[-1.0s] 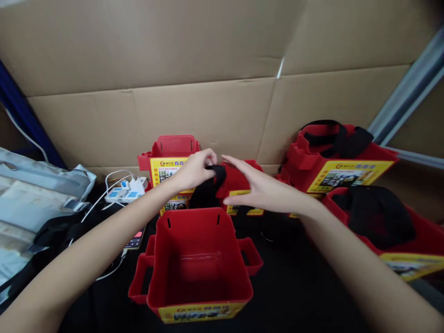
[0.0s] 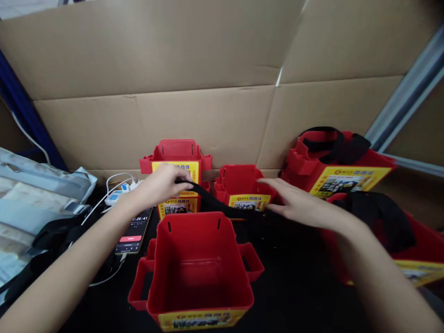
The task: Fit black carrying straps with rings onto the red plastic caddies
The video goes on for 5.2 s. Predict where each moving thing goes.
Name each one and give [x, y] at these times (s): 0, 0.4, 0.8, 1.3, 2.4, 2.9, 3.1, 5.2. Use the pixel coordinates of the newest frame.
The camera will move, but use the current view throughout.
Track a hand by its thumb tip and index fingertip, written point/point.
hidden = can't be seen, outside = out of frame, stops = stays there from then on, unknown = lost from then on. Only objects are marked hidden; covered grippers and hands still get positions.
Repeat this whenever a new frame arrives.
red plastic caddy with yellow label: [199, 270] [199, 270] [198, 269] [196, 270] [197, 268] [198, 268] [199, 268] [216, 244]
black strap with metal rings: [232, 209] [228, 193] [225, 202] [227, 211] [230, 211] [228, 212] [227, 212] [136, 198]
left hand: [195, 185]/[194, 187] [204, 189]/[195, 192] [217, 205]/[213, 200] [207, 219]/[206, 223] [208, 221]/[205, 226] [207, 222]/[204, 224] [208, 222]/[205, 224] [115, 206]/[114, 214]

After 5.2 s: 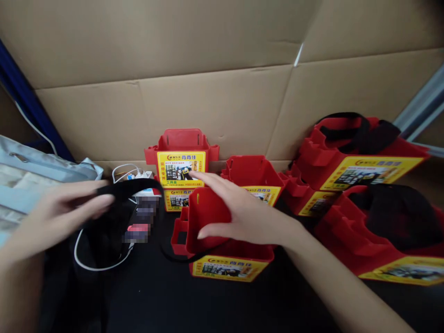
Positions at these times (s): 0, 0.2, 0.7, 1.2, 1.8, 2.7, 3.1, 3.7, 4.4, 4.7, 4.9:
red plastic caddy with yellow label: [229, 236] [229, 236] [221, 235] [221, 240] [225, 238] [234, 242] [235, 246] [219, 263] [216, 260] stops
black strap with metal rings: [142, 190] [195, 198] [204, 202] [243, 207] [207, 216] [216, 211] [212, 214] [200, 223] [204, 185] [212, 195] [212, 202]
left hand: [122, 197]/[121, 206] [184, 186]/[174, 194] [191, 198]/[190, 200] [191, 197]/[198, 201] [183, 198]/[196, 194] [184, 205]/[187, 214] [132, 196]/[137, 198] [153, 162]/[153, 159] [162, 184]/[170, 183] [163, 193]/[170, 190] [170, 198]/[183, 195]
right hand: [204, 225]/[194, 172] [185, 197]/[179, 179] [205, 200]/[208, 207] [200, 205]/[202, 208] [216, 224]/[216, 230] [237, 197]/[226, 196] [237, 201]/[225, 200] [228, 213]/[212, 209] [239, 183]/[232, 187] [265, 175]/[257, 176] [245, 189]/[237, 188]

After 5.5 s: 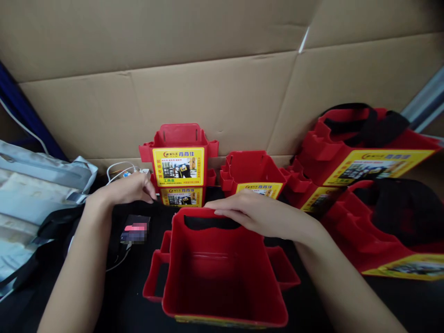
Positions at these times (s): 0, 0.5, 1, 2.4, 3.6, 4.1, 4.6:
red plastic caddy with yellow label: [222, 267] [223, 268] [212, 265] stops
black strap with metal rings: [205, 223] [204, 226] [205, 202] [200, 210] [218, 194] [217, 192] [198, 172]
left hand: [152, 203]/[155, 203] [178, 209]/[186, 210] [192, 204]/[194, 206] [166, 222]/[182, 216] [196, 182]/[199, 183] [211, 202]/[215, 202] [191, 183]/[193, 185]
right hand: [219, 211]/[202, 212] [219, 210]/[197, 207] [215, 191]/[206, 181] [221, 199]/[209, 196] [233, 185]/[225, 174] [212, 192]/[202, 187] [269, 217]/[261, 201]

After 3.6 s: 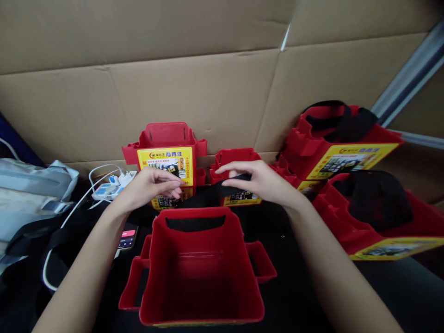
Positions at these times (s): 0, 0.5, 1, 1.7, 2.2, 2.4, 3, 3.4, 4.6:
black strap with metal rings: [207, 194] [205, 193] [185, 172] [212, 187] [205, 181] [185, 176] [195, 167] [200, 172] [158, 196]
left hand: [184, 183]/[187, 183] [200, 203]/[204, 203] [179, 184]/[181, 185] [206, 188]/[202, 186] [188, 158]/[197, 157] [142, 132]/[153, 127] [200, 166]/[204, 156] [201, 188]/[208, 183] [44, 119]/[78, 142]
right hand: [221, 184]/[213, 173] [200, 193]/[190, 188] [257, 213]/[250, 198] [218, 171]/[206, 175] [213, 202]/[228, 209] [228, 217]/[242, 224] [195, 186]/[198, 145] [207, 174]/[201, 176] [209, 163]/[215, 168]

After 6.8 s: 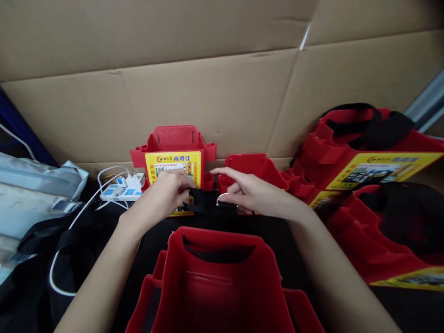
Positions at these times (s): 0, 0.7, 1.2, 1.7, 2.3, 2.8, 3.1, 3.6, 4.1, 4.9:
black strap with metal rings: [207, 205] [203, 199] [199, 194] [196, 197] [207, 207] [213, 192] [211, 190] [215, 191] [212, 194] [209, 196]
left hand: [186, 191]/[197, 193] [174, 198]/[179, 182] [148, 183]/[152, 180] [156, 180]/[160, 179] [202, 209]/[206, 209] [208, 190]/[211, 186] [200, 193]/[216, 187] [215, 211]/[223, 174] [205, 190]/[205, 191] [213, 185]/[212, 186]
right hand: [220, 197]/[213, 183] [219, 194]/[216, 198] [225, 196]/[224, 201] [208, 204]/[210, 208] [210, 199]/[207, 197] [218, 182]/[222, 183] [216, 182]/[215, 186] [215, 180]/[207, 181] [220, 181]/[217, 184] [219, 185]/[211, 182]

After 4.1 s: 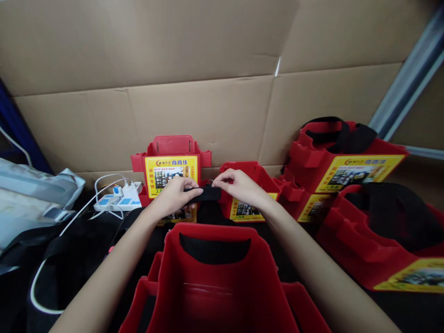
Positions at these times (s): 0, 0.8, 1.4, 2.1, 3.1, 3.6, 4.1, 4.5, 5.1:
left hand: [202, 191]/[202, 194] [209, 185]/[209, 187] [210, 187]/[208, 184] [208, 194]/[206, 192] [208, 197]/[200, 192] [207, 197]/[202, 194] [205, 193]/[206, 189] [207, 195]/[208, 188] [207, 192]/[203, 188]
right hand: [216, 184]/[213, 187] [215, 184]/[207, 183] [212, 183]/[214, 185] [215, 190]/[210, 187] [232, 173]/[233, 177] [237, 173]/[222, 181] [213, 191]/[210, 188] [208, 196]/[198, 181] [213, 195]/[210, 199]

